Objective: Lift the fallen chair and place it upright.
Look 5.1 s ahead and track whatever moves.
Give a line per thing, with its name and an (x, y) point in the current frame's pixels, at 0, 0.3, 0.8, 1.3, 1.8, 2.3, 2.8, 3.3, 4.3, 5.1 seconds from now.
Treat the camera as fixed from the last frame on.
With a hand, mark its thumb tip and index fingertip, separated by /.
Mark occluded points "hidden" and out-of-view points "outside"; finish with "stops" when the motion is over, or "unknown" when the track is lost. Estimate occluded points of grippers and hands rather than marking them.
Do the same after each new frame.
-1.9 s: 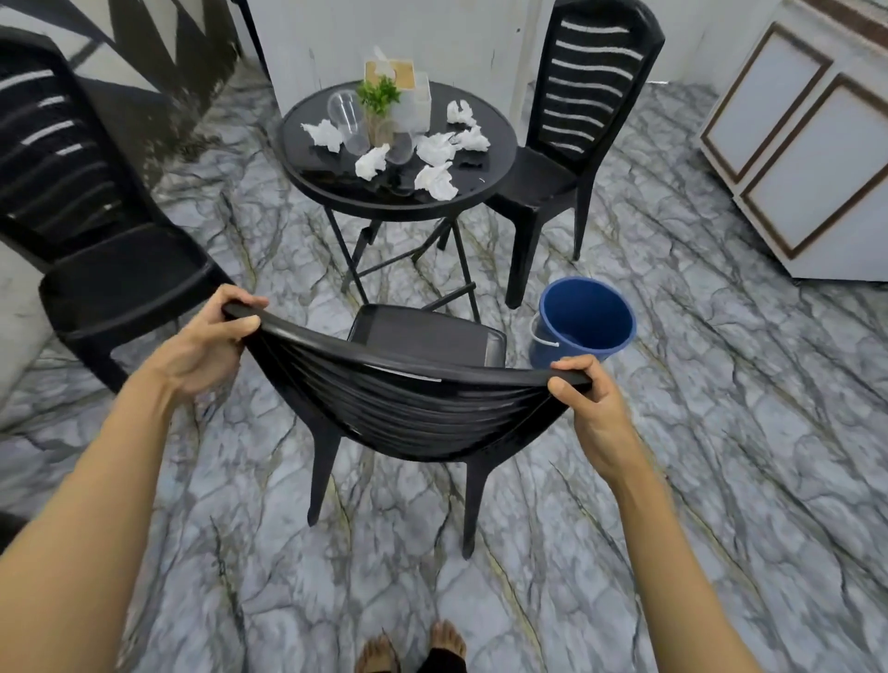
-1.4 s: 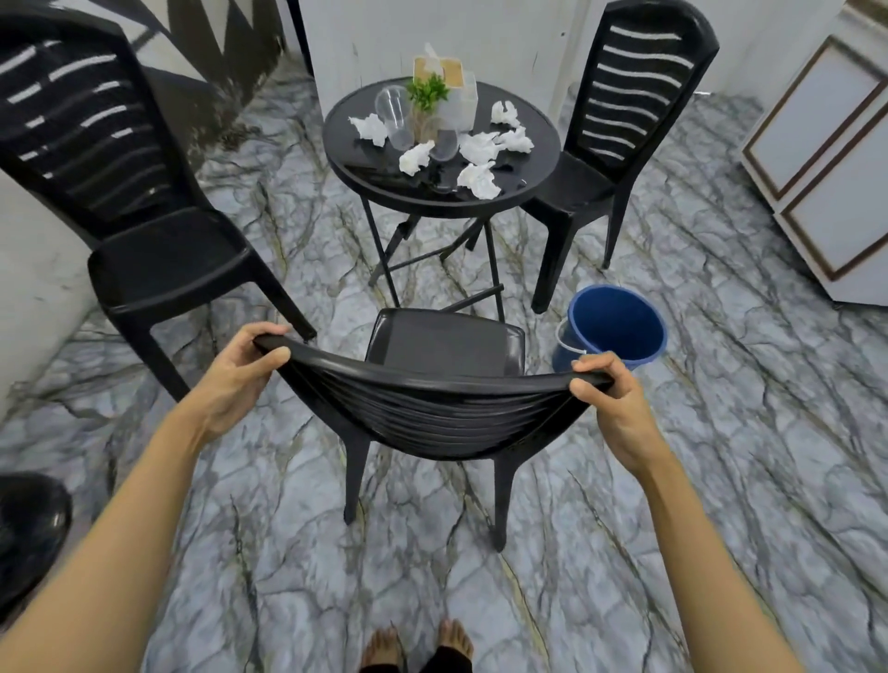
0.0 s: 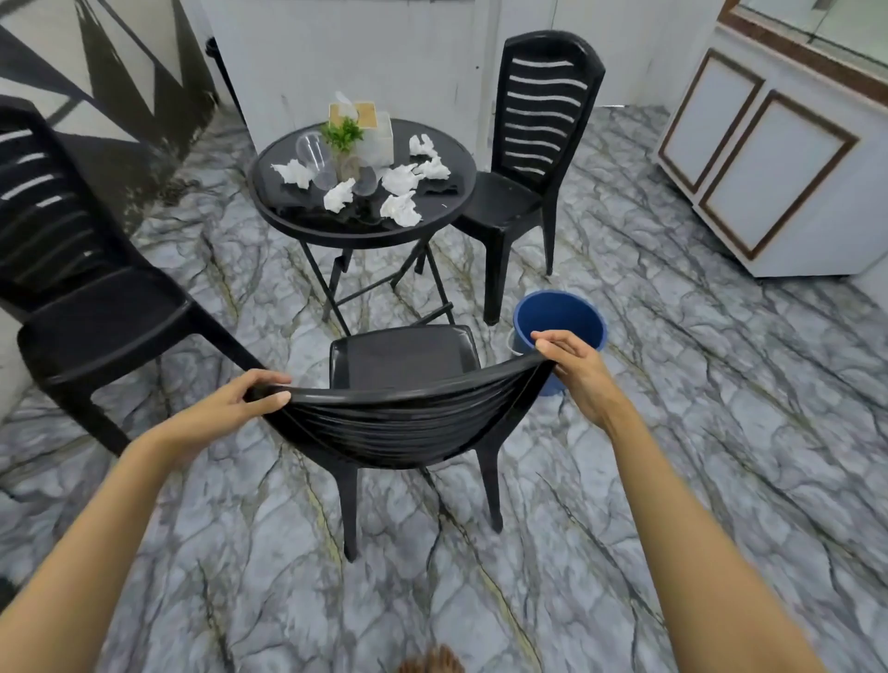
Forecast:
black plastic chair: (409, 409) (465, 318) stops
left hand: (298, 392)/(298, 380) (452, 332)/(447, 311) (719, 343)/(700, 326) (754, 288)/(735, 274) (746, 217)/(728, 209) (718, 141)/(699, 136) (669, 104)/(651, 104) (618, 77)/(602, 79) (597, 35)/(590, 60) (583, 49)/(584, 55)
right hand: (535, 342)/(532, 340) (588, 326)/(589, 328) (776, 358)/(785, 353) (783, 295)/(789, 292) (762, 214)/(761, 215) (735, 136)/(728, 135) (677, 95)/(668, 95) (620, 68)/(608, 70) (557, 40)/(540, 51) (527, 34)/(519, 39)

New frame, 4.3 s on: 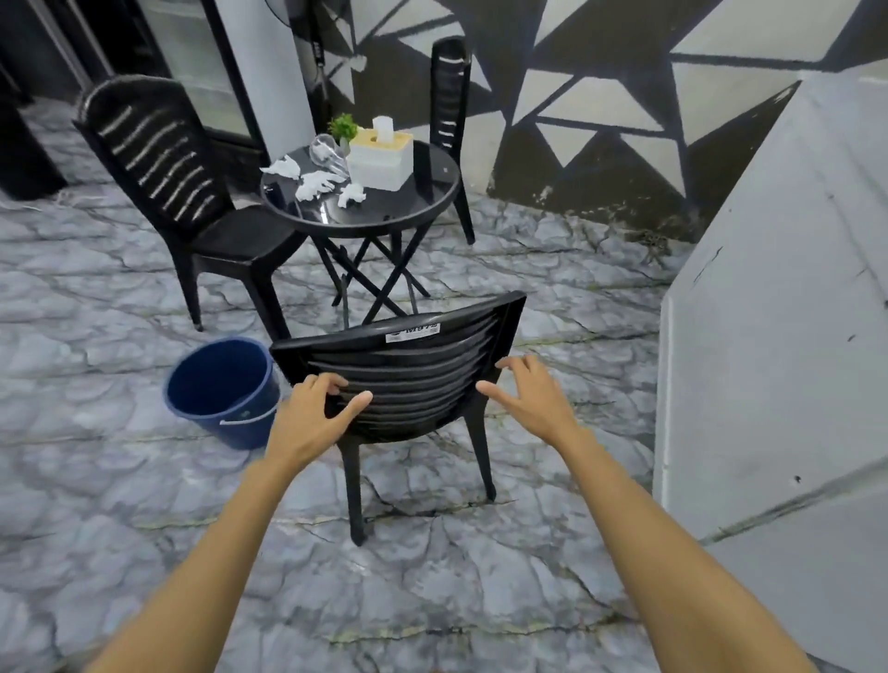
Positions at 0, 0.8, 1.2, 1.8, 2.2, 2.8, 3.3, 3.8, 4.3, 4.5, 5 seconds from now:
black plastic chair: (409, 382) (401, 383) (409, 383) (416, 362) (418, 353) (419, 352) (350, 378) stops
left hand: (366, 391)/(348, 390) (346, 340)/(325, 332) (345, 323)/(320, 323) (360, 304)/(344, 291) (349, 295)/(339, 279) (358, 284)/(342, 265) (606, 262)/(586, 251) (644, 277)/(622, 269) (633, 205)/(613, 203) (629, 182)/(611, 181) (613, 149)/(594, 151)
right hand: (480, 381)/(497, 368) (495, 305)/(499, 300) (507, 291)/(504, 292) (520, 256)/(517, 259) (512, 254)/(512, 257) (516, 253)/(515, 248) (640, 281)/(646, 272) (671, 277)/(676, 274) (651, 206)/(657, 209) (646, 178)/(650, 184) (627, 149)/(627, 155)

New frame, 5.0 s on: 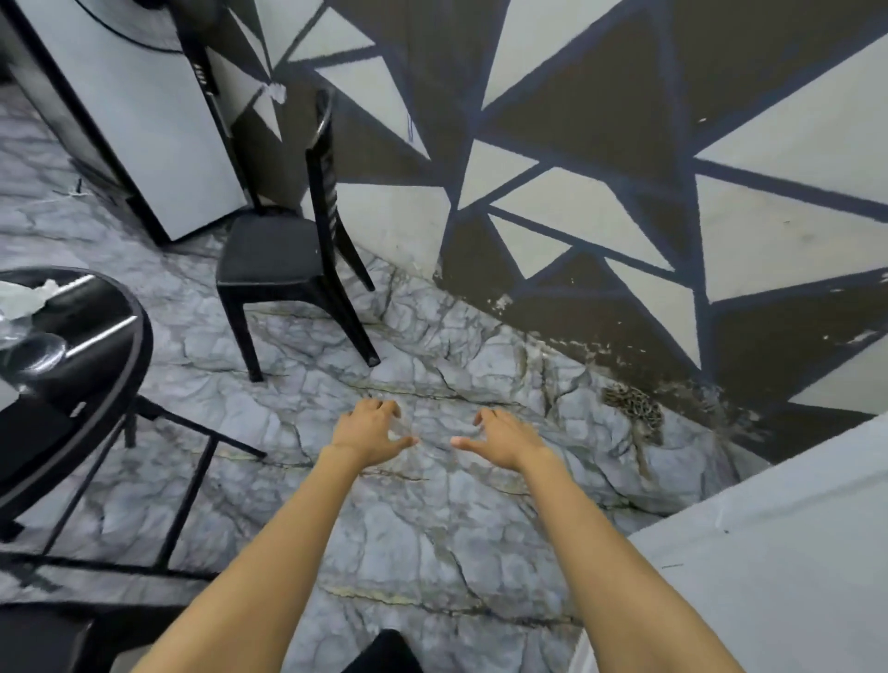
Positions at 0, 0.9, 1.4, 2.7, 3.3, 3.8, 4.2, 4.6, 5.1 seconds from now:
black plastic chair: (302, 243) (302, 243) (302, 243) (310, 204) (308, 208) (318, 246) (325, 262) (313, 264) (291, 286)
left hand: (418, 435)/(395, 415) (419, 211)/(396, 216) (367, 122)/(344, 128) (327, 127)/(316, 142) (347, 118)/(331, 145) (363, 176)/(356, 184) (382, 158)/(369, 194) (357, 151)/(339, 186) (310, 224)/(292, 202)
right hand: (450, 439)/(476, 426) (438, 212)/(446, 218) (379, 123)/(377, 132) (333, 72)/(314, 93) (319, 91)/(308, 93) (314, 91)/(296, 117) (305, 110)/(287, 138) (283, 109)/(267, 137) (297, 128)/(277, 160)

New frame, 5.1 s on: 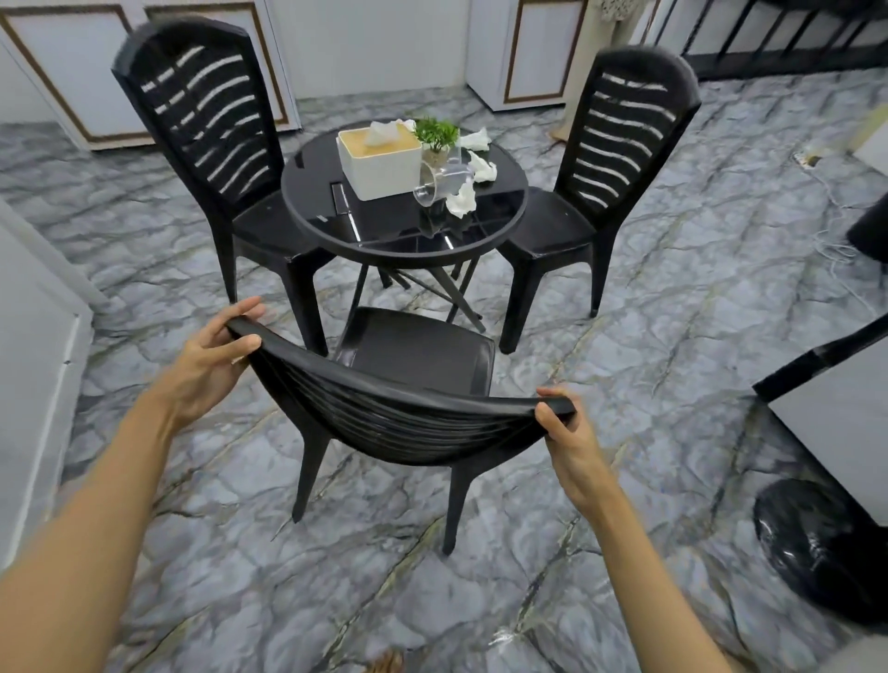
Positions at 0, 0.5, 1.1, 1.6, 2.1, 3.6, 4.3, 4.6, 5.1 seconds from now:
black plastic chair: (402, 400) (372, 405) (403, 383) (408, 390) (411, 393) (348, 288) stops
left hand: (261, 340)/(265, 308) (193, 372)/(202, 345) (275, 354)/(273, 340) (281, 360)/(273, 343) (275, 355)/(262, 337) outside outside (15, 74)/(19, 80) (97, 12)/(103, 20)
right hand: (538, 411)/(537, 393) (479, 382)/(485, 373) (533, 328)/(530, 327) (538, 347)/(534, 339) (532, 340)/(541, 323) (6, 261)/(47, 251) outside/(28, 124) (25, 80)/(56, 87) (123, 28)/(148, 39)

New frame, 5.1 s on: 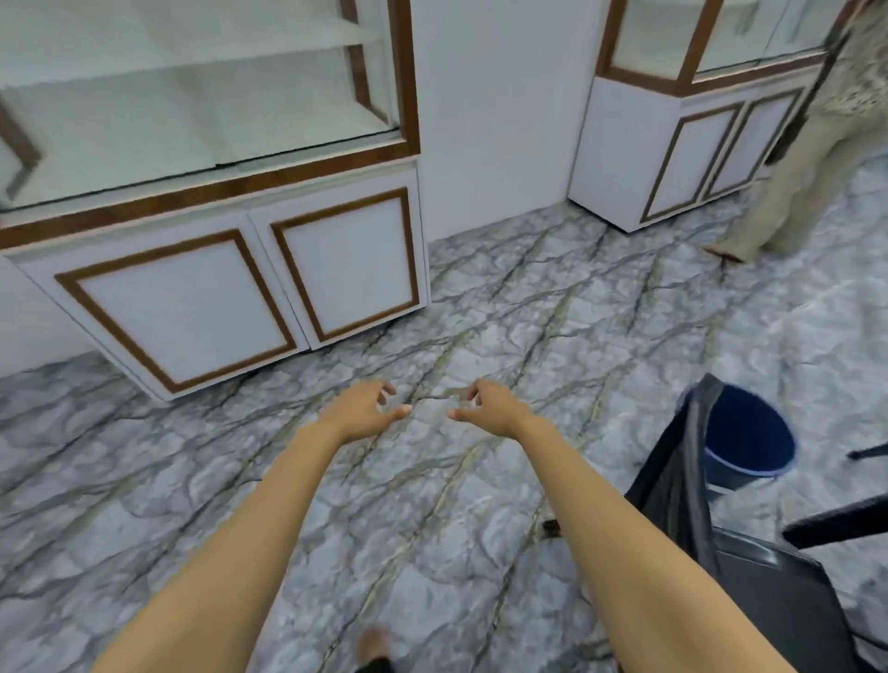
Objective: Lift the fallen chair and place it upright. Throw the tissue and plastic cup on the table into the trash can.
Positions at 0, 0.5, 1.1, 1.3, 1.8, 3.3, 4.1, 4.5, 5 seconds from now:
crumpled white tissue: hidden hidden outside outside outside outside (748, 400) (709, 421) (712, 424)
crumpled white tissue: hidden hidden outside outside outside outside (742, 461) (699, 473) (681, 478)
left hand: (413, 406)/(395, 394) (507, 268)/(503, 263) (676, 235)/(679, 234) (741, 248)/(748, 249) outside outside (766, 369)/(767, 370) (732, 400)/(731, 401) (841, 365)/(847, 369)
right hand: (448, 410)/(468, 399) (532, 296)/(553, 303) (699, 276)/(714, 293) (754, 284)/(768, 305) outside outside (784, 397)/(789, 411) (730, 419)/(735, 437) (853, 385)/(859, 409)

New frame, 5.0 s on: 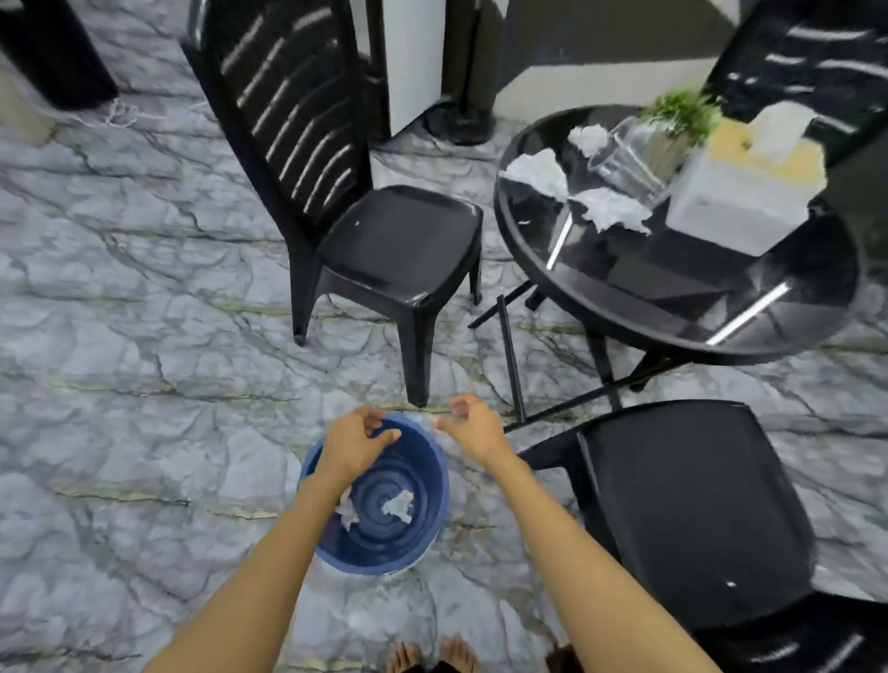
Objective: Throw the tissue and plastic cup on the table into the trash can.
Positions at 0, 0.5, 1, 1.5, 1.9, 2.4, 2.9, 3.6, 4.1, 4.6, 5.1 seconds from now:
crumpled white tissue: (538, 172) (538, 172) (538, 172) (545, 179) (489, 215) (342, 421) (357, 495) (385, 470) hidden hidden hidden
crumpled white tissue: (612, 210) (612, 210) (612, 210) (591, 199) (545, 211) (397, 417) (382, 477) (419, 476) hidden hidden hidden
crumpled white tissue: (590, 139) (590, 139) (590, 139) (590, 139) (590, 139) (590, 139) (590, 139) (590, 139) (590, 139) (585, 143) (558, 163)
clear plastic cup: (631, 162) (631, 162) (631, 162) (631, 162) (631, 162) (631, 162) (631, 162) (631, 162) (631, 162) (616, 162) (607, 168)
left hand: (398, 432)/(384, 416) (545, 245)/(530, 235) (565, 188)/(548, 173) (550, 193)/(548, 175) (490, 228)/(482, 222) (352, 429)/(345, 420) (362, 495)/(350, 479) (444, 290)/(433, 273) (560, 153)/(548, 151) (591, 132)/(576, 125) (569, 153)/(572, 143)
right hand: (432, 419)/(450, 408) (609, 240)/(625, 244) (589, 204)/(618, 190) (599, 217)/(598, 202) (548, 234)/(551, 223) (405, 432)/(413, 417) (377, 496)/(385, 478) (477, 298)/(491, 288) (624, 179)/(653, 165) (608, 162)/(644, 143) (608, 171)/(640, 146)

